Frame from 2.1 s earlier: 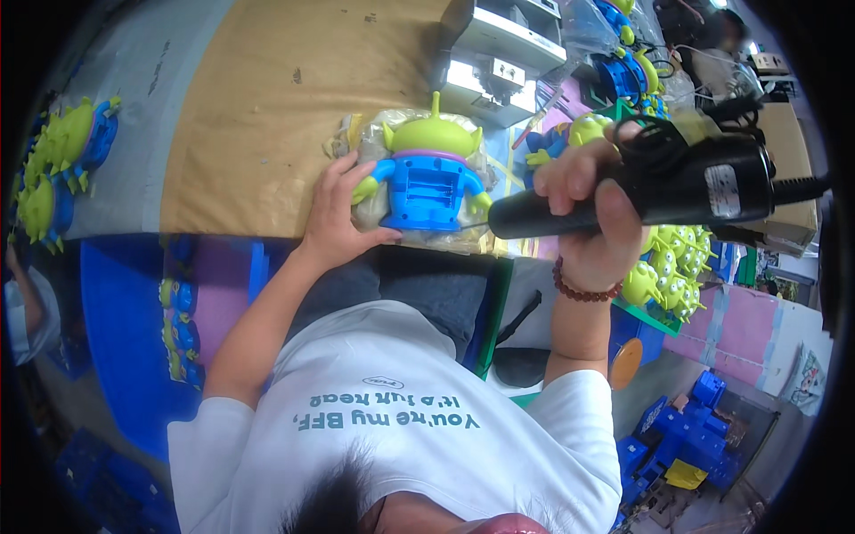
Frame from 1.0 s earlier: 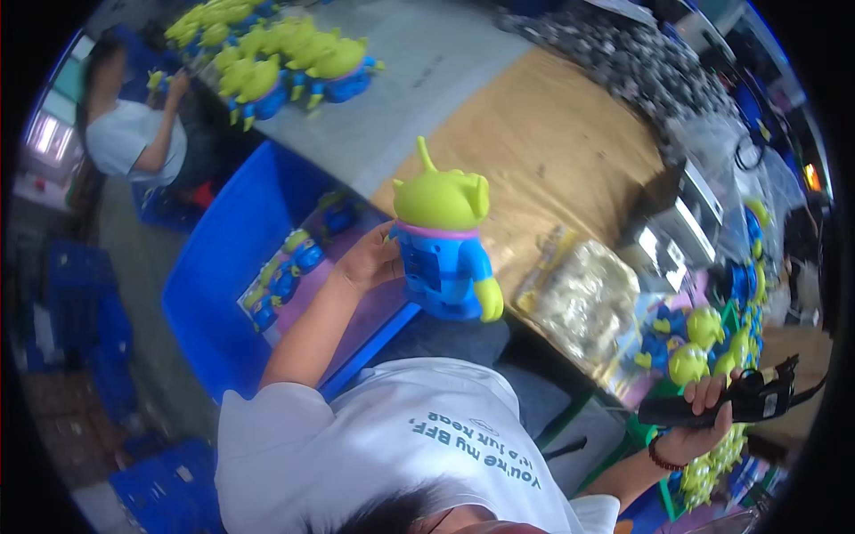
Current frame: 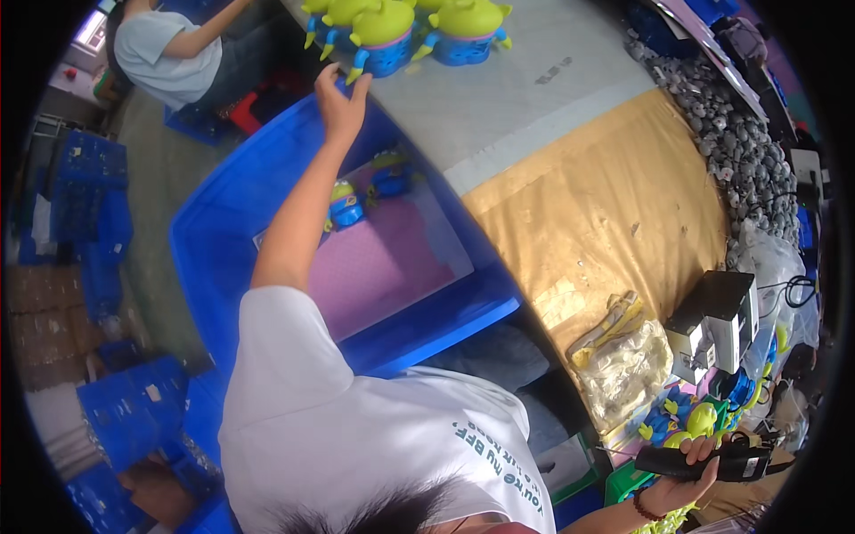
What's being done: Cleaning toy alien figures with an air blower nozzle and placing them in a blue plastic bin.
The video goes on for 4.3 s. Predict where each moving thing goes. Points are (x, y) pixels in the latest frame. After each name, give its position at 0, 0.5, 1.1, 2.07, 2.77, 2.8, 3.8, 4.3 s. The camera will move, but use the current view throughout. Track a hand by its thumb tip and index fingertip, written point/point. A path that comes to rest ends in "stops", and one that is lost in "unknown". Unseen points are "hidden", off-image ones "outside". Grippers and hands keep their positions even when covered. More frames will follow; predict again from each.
black electric screwdriver: (704, 462) (717, 424) (712, 425) (734, 471) (721, 452) (721, 451) (770, 374) (745, 429)
green and blue alien toy: (389, 175) (388, 181) (387, 209) (706, 424) (696, 382) (696, 381) (688, 394) (684, 386)
left hand: (368, 79)/(337, 67) (402, 185)/(375, 173) (370, 222)/(384, 217) (585, 404)/(587, 395) (615, 405)/(634, 407) (615, 405)/(633, 407) (615, 372)/(630, 336) (615, 367)/(632, 346)
right hand: (716, 458)/(723, 436) (729, 417)/(734, 395) (717, 426)/(726, 395) (730, 471)/(755, 433) (689, 446)/(716, 426) (688, 445)/(717, 426) (769, 362)/(775, 353) (748, 435)/(771, 393)

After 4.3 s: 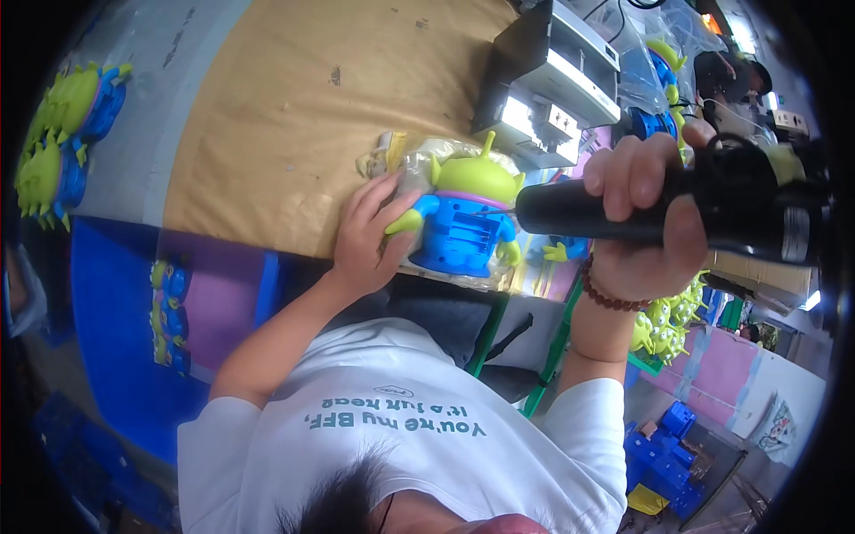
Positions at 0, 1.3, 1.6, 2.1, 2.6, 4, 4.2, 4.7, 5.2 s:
black electric screwdriver: (675, 207) (618, 198) (711, 159) (679, 146) (664, 298) (713, 108) (651, 75) (682, 281) (607, 320)
green and blue alien toy: (465, 211) (457, 208) (478, 215) (481, 219) (479, 223) (478, 219) (481, 220) (472, 220) (468, 220)
left hand: (412, 232)/(416, 193) (432, 267)/(419, 197) (419, 261)/(415, 200) (420, 261)/(412, 201) (422, 258)/(408, 199) (419, 262)/(405, 203) (424, 264)/(408, 204) stops
right hand: (690, 218)/(684, 106) (506, 236)/(535, 163) (693, 127)/(702, 100) (662, 129)/(652, 102) (600, 304)/(630, 238) (666, 86)/(674, 76) (634, 55)/(634, 54) (608, 287)/(624, 183) (485, 306)/(541, 275)

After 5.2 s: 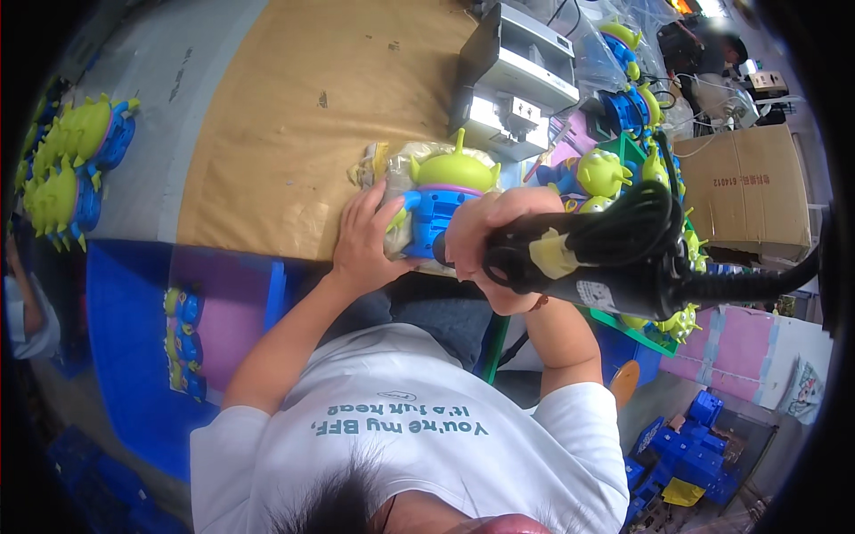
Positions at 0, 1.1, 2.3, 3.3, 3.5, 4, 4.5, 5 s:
black electric screwdriver: (574, 256) (647, 223) (526, 146) (643, 73) (594, 63) (608, 72) (641, 137) (604, 197)
green and blue alien toy: (448, 204) (145, 185) (94, 190) stops
green and blue alien toy: (183, 304) (183, 304) (194, 298) (454, 200) stops
left hand: (422, 256)/(400, 199) (162, 219)/(147, 210) (210, 296)/(185, 311) (438, 218)/(459, 217) (399, 270)/(420, 269) (460, 253)/(493, 223) (456, 251)/(492, 224) (468, 239)/(487, 223)
right hand: (463, 264)/(498, 217) (671, 217)/(662, 186) (532, 126)/(518, 103) (615, 54)/(620, 41) (559, 49)/(559, 53) (577, 47)/(572, 55) (600, 126)/(599, 77) (537, 218)/(558, 175)

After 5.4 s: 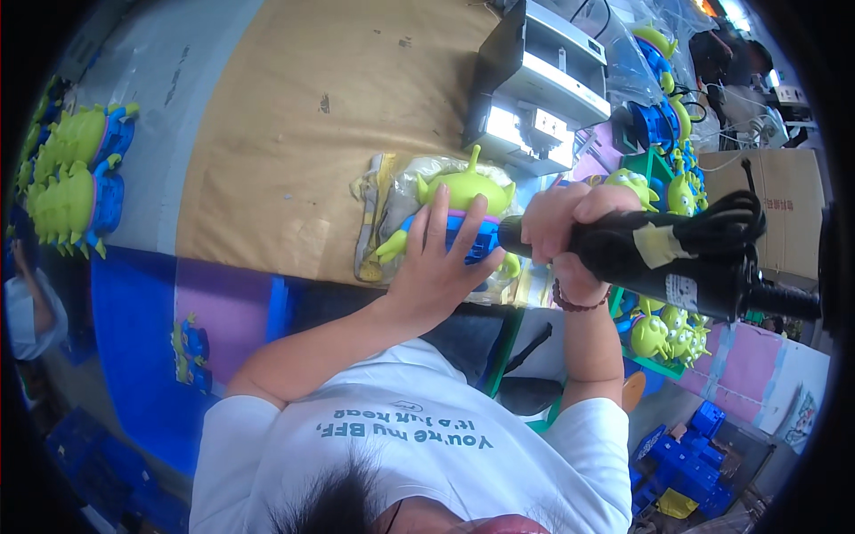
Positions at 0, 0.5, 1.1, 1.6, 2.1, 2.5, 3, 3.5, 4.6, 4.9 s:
black electric screwdriver: (635, 254) (658, 170) (745, 163) (682, 104) (678, 155) (639, 214) (575, 228) (571, 204) (675, 284) (618, 288)
left hand: (475, 264)/(498, 248) (416, 262)/(396, 206) (410, 254)/(404, 210) (405, 253)/(401, 213) (407, 252)/(404, 211) (406, 248)/(404, 212) (407, 252)/(407, 213) (424, 280)/(404, 212) (418, 278)/(401, 220) (418, 278)/(401, 219)
right hand: (537, 259)/(578, 226) (612, 155)/(613, 157) (738, 124)/(739, 112) (641, 76)/(645, 71) (658, 129)/(643, 73) (533, 206)/(563, 113) (461, 248)/(493, 204) (455, 227)/(487, 165) (641, 296)/(652, 204) (535, 291)/(546, 258)

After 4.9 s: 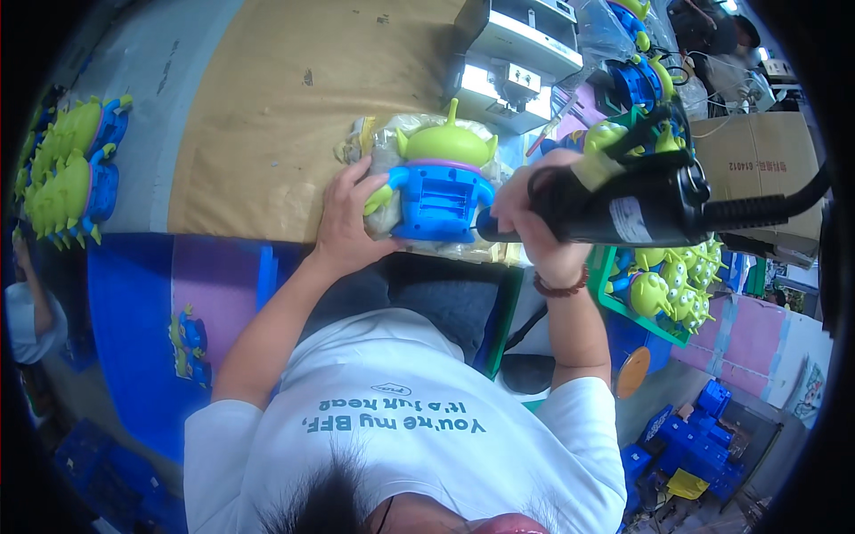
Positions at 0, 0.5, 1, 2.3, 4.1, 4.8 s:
black electric screwdriver: (601, 207) (619, 177) (608, 193) (644, 232) (664, 262) (608, 259)
left hand: (405, 237)/(383, 174) (401, 241)/(382, 179) (399, 239)/(377, 171) (442, 251)/(452, 214) (475, 266)/(488, 211) (413, 235)/(390, 173)
right hand: (515, 218)/(521, 181) (565, 193)/(575, 126) (543, 211)/(555, 158) (636, 281)/(652, 152) (631, 294)/(663, 189) (539, 285)/(565, 218)

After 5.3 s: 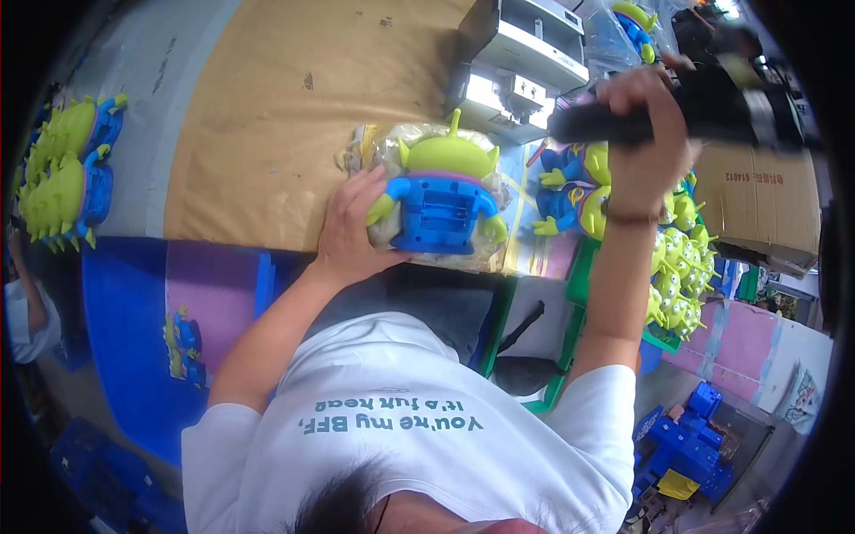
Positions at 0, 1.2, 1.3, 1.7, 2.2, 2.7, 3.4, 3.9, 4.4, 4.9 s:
black electric screwdriver: (675, 113) (547, 276) (542, 271) (681, 296) (641, 217) (592, 134) (584, 151) (676, 82) (623, 62) (664, 155)
green and blue alien toy: (442, 194) (438, 195) (438, 193) (440, 194) (110, 130) stops
green and blue alien toy: (182, 332) (182, 332) (182, 332) (182, 332) (182, 332) (182, 332) (206, 299) (305, 272) (439, 198) (442, 190)
left hand: (414, 247)/(389, 186) (415, 248)/(390, 187) (413, 246)/(392, 188) (419, 197)/(397, 194) (117, 151)/(113, 161) (193, 326)/(174, 339) (196, 307)/(215, 306) (267, 335)/(356, 254) (380, 241)/(408, 247) (448, 233)/(481, 210)
right hand: (648, 92)/(654, 57) (451, 282)/(480, 229) (452, 282)/(484, 225) (712, 333)/(745, 240) (656, 201)/(646, 166) (606, 98)/(582, 79) (589, 120)/(579, 88) (645, 53)/(643, 51) (607, 39)/(593, 20) (588, 157)/(604, 103)

